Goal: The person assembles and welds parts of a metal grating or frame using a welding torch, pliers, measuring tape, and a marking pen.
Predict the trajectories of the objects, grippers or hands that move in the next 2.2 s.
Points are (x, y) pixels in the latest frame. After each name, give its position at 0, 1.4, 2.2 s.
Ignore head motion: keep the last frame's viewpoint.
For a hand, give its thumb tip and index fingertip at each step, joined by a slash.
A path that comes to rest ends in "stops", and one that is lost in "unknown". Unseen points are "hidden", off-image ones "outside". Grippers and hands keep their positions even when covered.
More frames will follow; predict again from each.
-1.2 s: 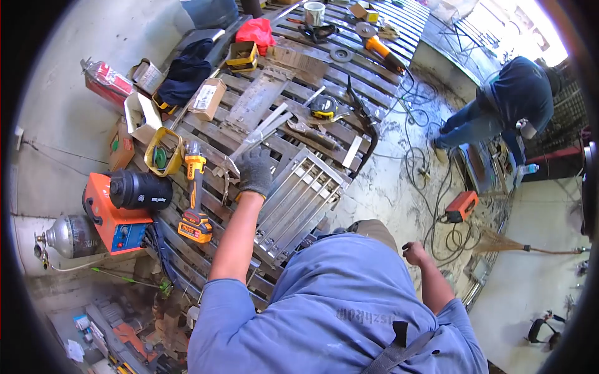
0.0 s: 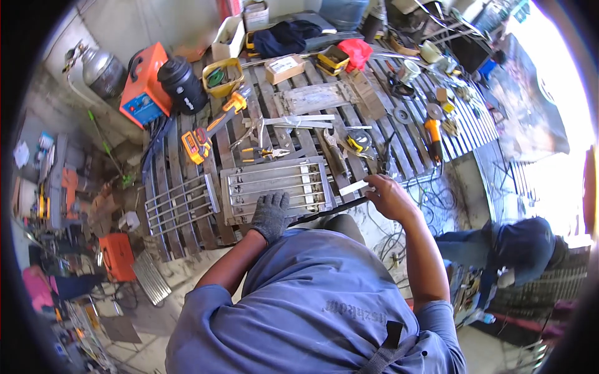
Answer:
yellow and black tape measure: (358, 141) (358, 141) (374, 191)
left hand: (295, 220)/(285, 194) (326, 271)/(303, 271) (384, 194)/(373, 193)
right hand: (369, 195)/(368, 182) (359, 124)/(353, 118) (393, 204)/(361, 184)

